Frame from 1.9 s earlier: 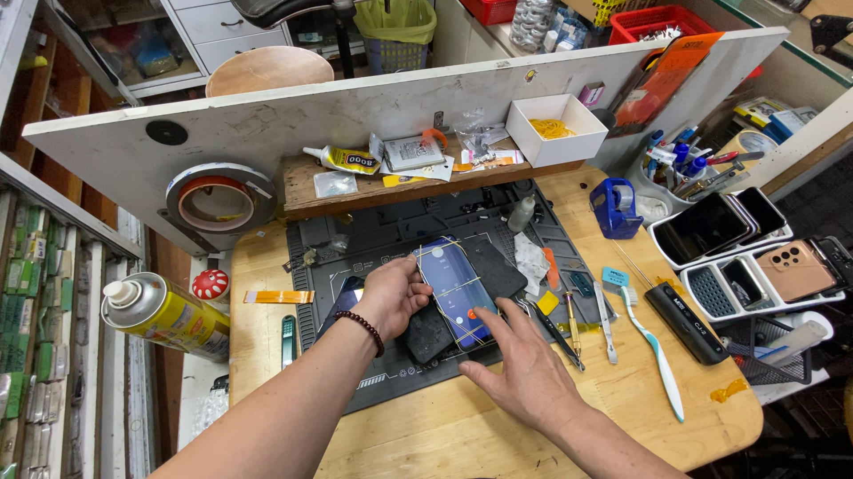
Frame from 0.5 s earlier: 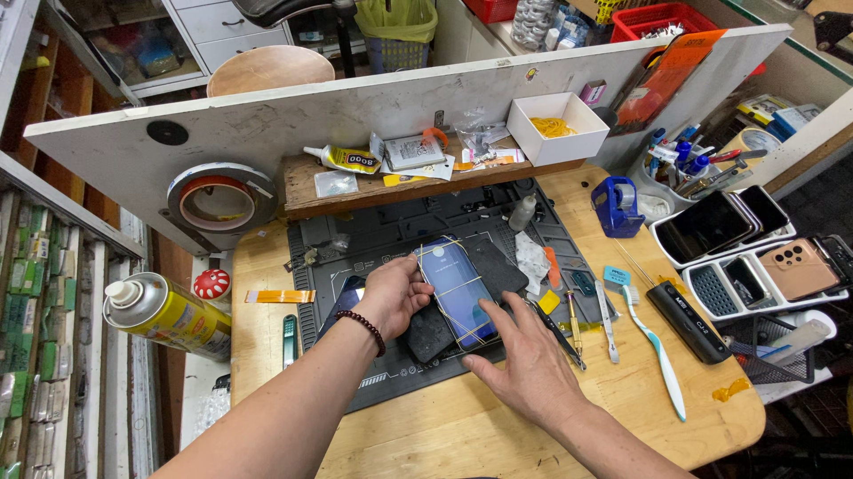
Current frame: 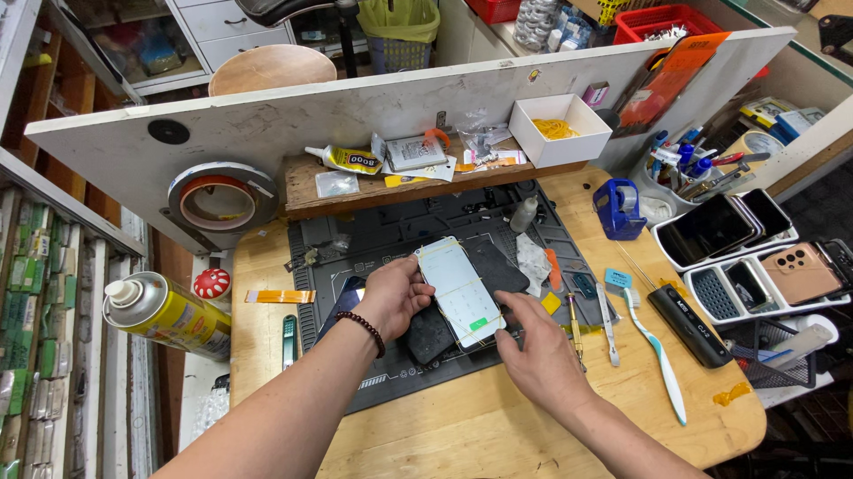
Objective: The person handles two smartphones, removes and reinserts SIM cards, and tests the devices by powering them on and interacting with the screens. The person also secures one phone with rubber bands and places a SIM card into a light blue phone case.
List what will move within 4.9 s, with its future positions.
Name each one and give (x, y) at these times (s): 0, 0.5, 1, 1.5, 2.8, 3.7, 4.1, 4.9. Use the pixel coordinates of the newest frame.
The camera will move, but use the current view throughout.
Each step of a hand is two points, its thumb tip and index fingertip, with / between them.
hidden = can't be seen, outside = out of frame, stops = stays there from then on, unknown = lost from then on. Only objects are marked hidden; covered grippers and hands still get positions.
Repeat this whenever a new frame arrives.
left hand: (412, 257)/(424, 262) (413, 257)/(424, 260) (413, 256)/(424, 259) (417, 258)/(426, 258) (443, 257)/(465, 256) (442, 259)/(467, 260) (438, 258)/(463, 259) (449, 272)/(465, 263)
right hand: (499, 333)/(501, 294) (487, 333)/(502, 287) (492, 322)/(500, 291) (493, 323)/(496, 297) (578, 262)/(576, 254) (573, 267)/(576, 264) (572, 271)/(576, 266) (532, 252)/(525, 252)

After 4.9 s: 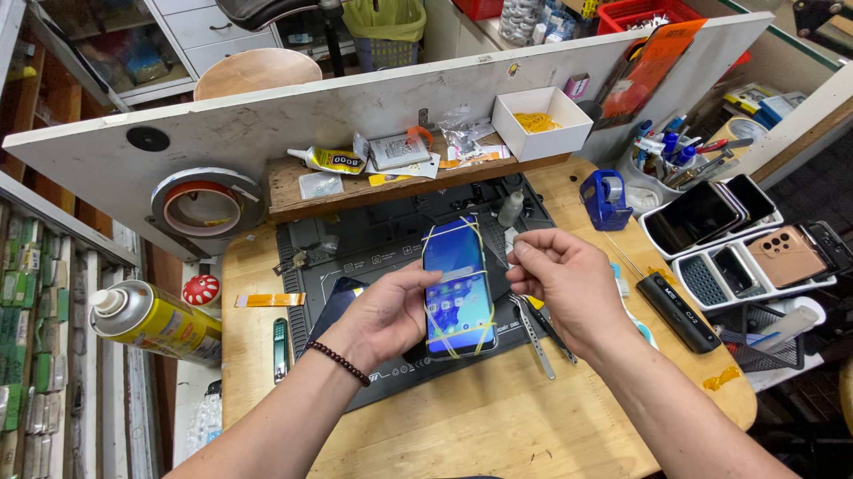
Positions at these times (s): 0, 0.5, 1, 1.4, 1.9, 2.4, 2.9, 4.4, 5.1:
light blue phone with rubber bands: (457, 287) (447, 283) (455, 301) (447, 306) (442, 312) (448, 302) (448, 307) (444, 311) (453, 303)
SIM ejector pin: hidden hidden (475, 236) (493, 215) (494, 218) (496, 220) hidden (505, 276) hidden
left hand: (439, 269)/(455, 260) (435, 235)/(479, 252) (463, 266)/(464, 241) (459, 261)/(468, 248) (468, 269)/(471, 258) (469, 259)/(455, 250) (470, 267)/(437, 251) (479, 289)/(419, 251) (481, 301)/(425, 244)
right hand: (520, 246)/(514, 246) (524, 231)/(514, 225) (487, 234)/(483, 229) (502, 218)/(491, 209) (481, 243)/(479, 232) (500, 227)/(497, 206) (479, 253)/(479, 249) (509, 263)/(503, 252) (483, 276)/(483, 284)

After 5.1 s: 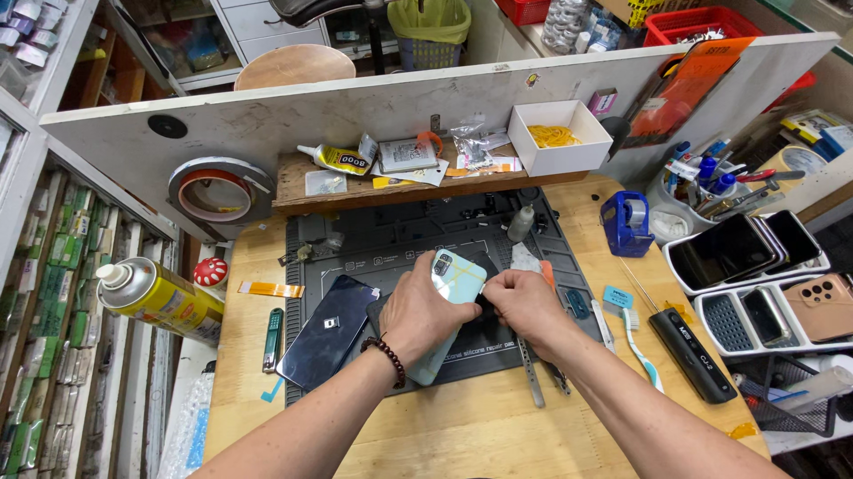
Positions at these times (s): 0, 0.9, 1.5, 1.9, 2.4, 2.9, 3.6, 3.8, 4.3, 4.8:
light blue phone with rubber bands: (446, 314) (448, 300) (421, 320) stops
dark SIM tray: (331, 322) (331, 322) hidden hidden hidden (399, 296) (396, 295) (405, 289) (414, 280) (415, 282)
small white SIM card: hidden (491, 294) (491, 294) (491, 294) (491, 294) (487, 292) (482, 288) (481, 286) (421, 283) (419, 288)
left hand: (477, 316)/(428, 251) (462, 314)/(423, 264) (336, 325)/(332, 318) (339, 326)/(341, 311) (352, 323)/(350, 315) (387, 296)/(400, 283) (386, 291)/(392, 288) (395, 286)/(402, 279) (401, 277)/(408, 265) (403, 281)/(408, 267)
right hand: (485, 289)/(484, 298) (511, 292)/(513, 305) (514, 286)/(518, 283) (519, 290)/(518, 281) (503, 298)/(503, 283) (506, 293)/(512, 291) (509, 260)/(510, 254) (506, 255)/(504, 254) (449, 275)/(445, 266) (446, 280)/(441, 272)

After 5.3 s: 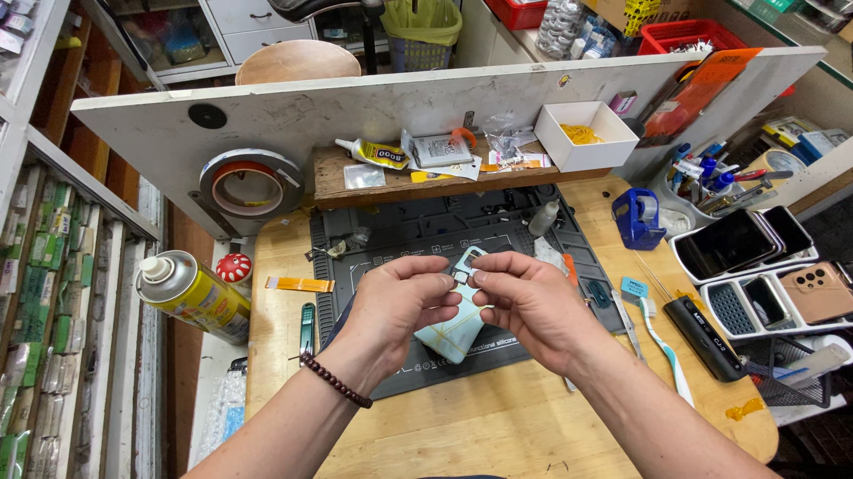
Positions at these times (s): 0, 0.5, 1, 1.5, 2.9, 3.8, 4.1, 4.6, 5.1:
dark SIM tray: (460, 275) (460, 277) (460, 278) (460, 280) (461, 286) (463, 289) (463, 289) (463, 290) (453, 304)
left hand: (448, 280)/(448, 267) (451, 284)/(449, 265) (452, 286)/(453, 268) (449, 286)/(453, 275) (453, 296)/(453, 286) (457, 295)/(460, 286) (460, 298)/(461, 287) (459, 297)/(462, 287) (452, 312)/(454, 308)
right hand: (483, 274)/(475, 268) (483, 276)/(475, 267) (484, 274)/(476, 267) (485, 274)/(477, 267) (489, 278)/(481, 274) (470, 287)/(467, 279) (472, 289)/(468, 281) (474, 289)/(469, 281) (461, 307)/(457, 304)

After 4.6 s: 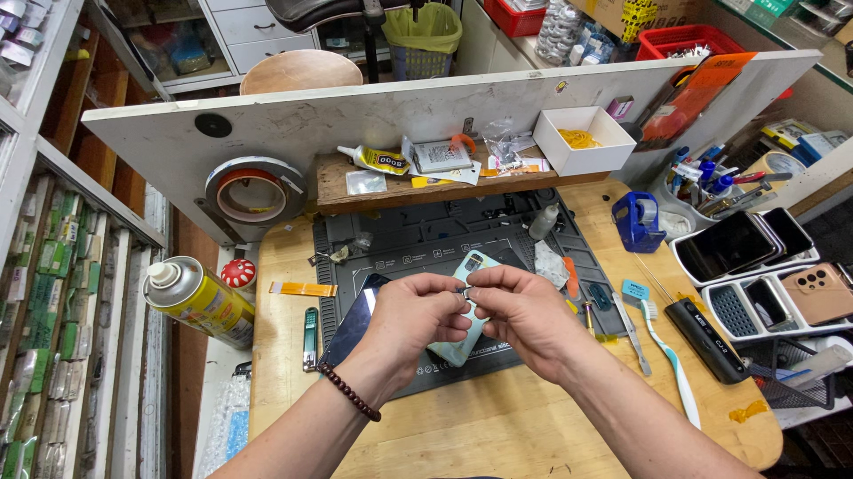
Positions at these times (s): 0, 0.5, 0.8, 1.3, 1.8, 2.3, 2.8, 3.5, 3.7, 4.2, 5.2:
dark SIM tray: (464, 293) (454, 307) (418, 311) (384, 290) (399, 291) hidden hidden (422, 277) (419, 274) (422, 274) (439, 279)
left hand: (461, 300)/(464, 290) (454, 315)/(455, 311) (410, 311)/(412, 310) (377, 292)/(380, 290) (387, 291)/(393, 285) (363, 294)/(361, 284) (372, 286)/(371, 278) (420, 281)/(414, 268) (421, 283)/(415, 269) (424, 283)/(418, 270) (434, 286)/(430, 264)
right hand: (475, 292)/(470, 284) (462, 310)/(459, 308) (435, 296)/(432, 289) (386, 292)/(385, 291) (412, 290)/(406, 282) (416, 291)/(420, 284) (414, 263)/(419, 267) (435, 278)/(433, 270) (429, 277)/(423, 267) (436, 282)/(427, 274) (443, 283)/(441, 274)

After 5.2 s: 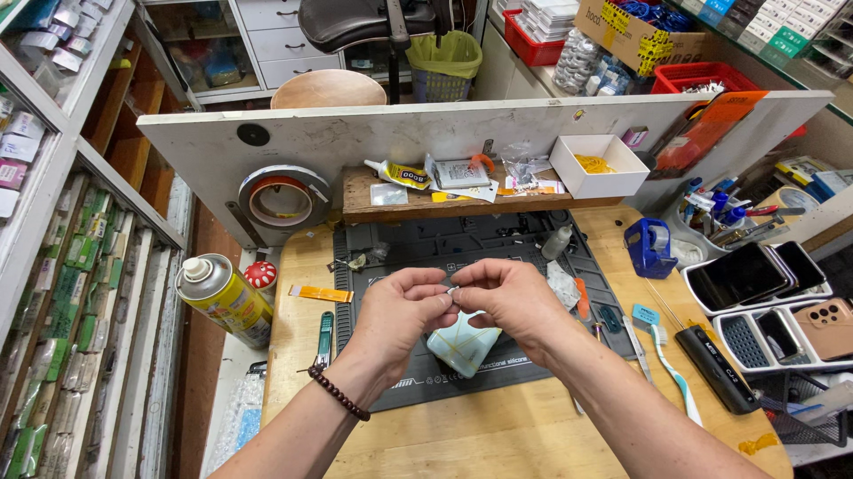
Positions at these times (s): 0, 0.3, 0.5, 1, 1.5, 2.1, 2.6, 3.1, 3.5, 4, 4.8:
light blue phone with rubber bands: (465, 337) (465, 337) (465, 337) (465, 337) (465, 337) (465, 337) (486, 312) (478, 319) stops
dark blue phone: (378, 336) (378, 336) (378, 336) (378, 336) (378, 336) (378, 336) (378, 336) (388, 349) (387, 328) (403, 295) (442, 282)
dark SIM tray: (452, 290) (451, 290) (450, 292) (455, 290) (453, 283) (472, 281) (536, 279) (541, 286) (503, 285) (519, 275) (523, 215)
left hand: (446, 297)/(443, 275) (448, 300)/(442, 276) (447, 295)/(440, 274) (446, 291)/(444, 273) (448, 291)/(445, 260) (465, 283)/(455, 251) (505, 314)/(467, 275) (420, 310)/(396, 285) (395, 351)/(357, 309) (391, 282)/(397, 282) (439, 295)/(445, 282)
right hand: (456, 294)/(454, 285) (456, 295)/(454, 285) (458, 292)/(456, 285) (462, 291)/(458, 283) (458, 291)/(457, 287) (476, 286)/(470, 278) (540, 285)/(529, 270) (542, 290)/(536, 280) (508, 287)/(504, 271) (525, 276)/(526, 260) (531, 219)/(536, 206)

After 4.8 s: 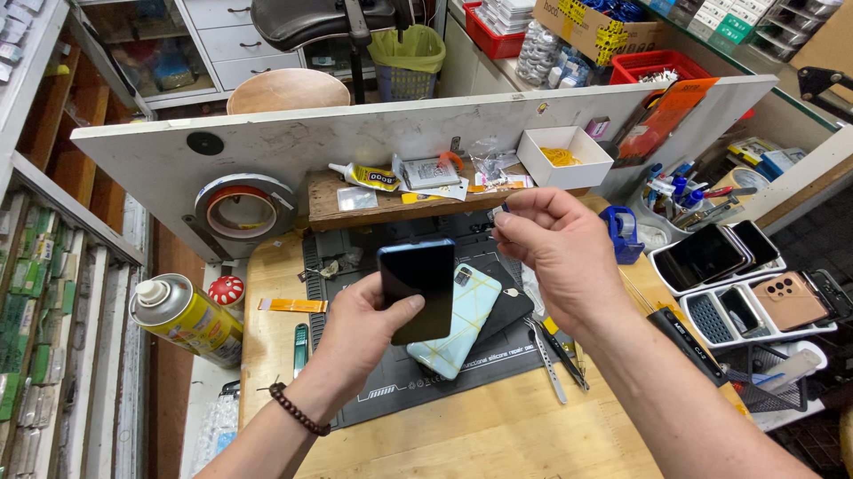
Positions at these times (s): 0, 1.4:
dark blue phone: (418, 290) (424, 308)
dark SIM tray: (496, 213) (461, 249)
right hand: (504, 216)/(508, 203) (467, 253)/(466, 242)

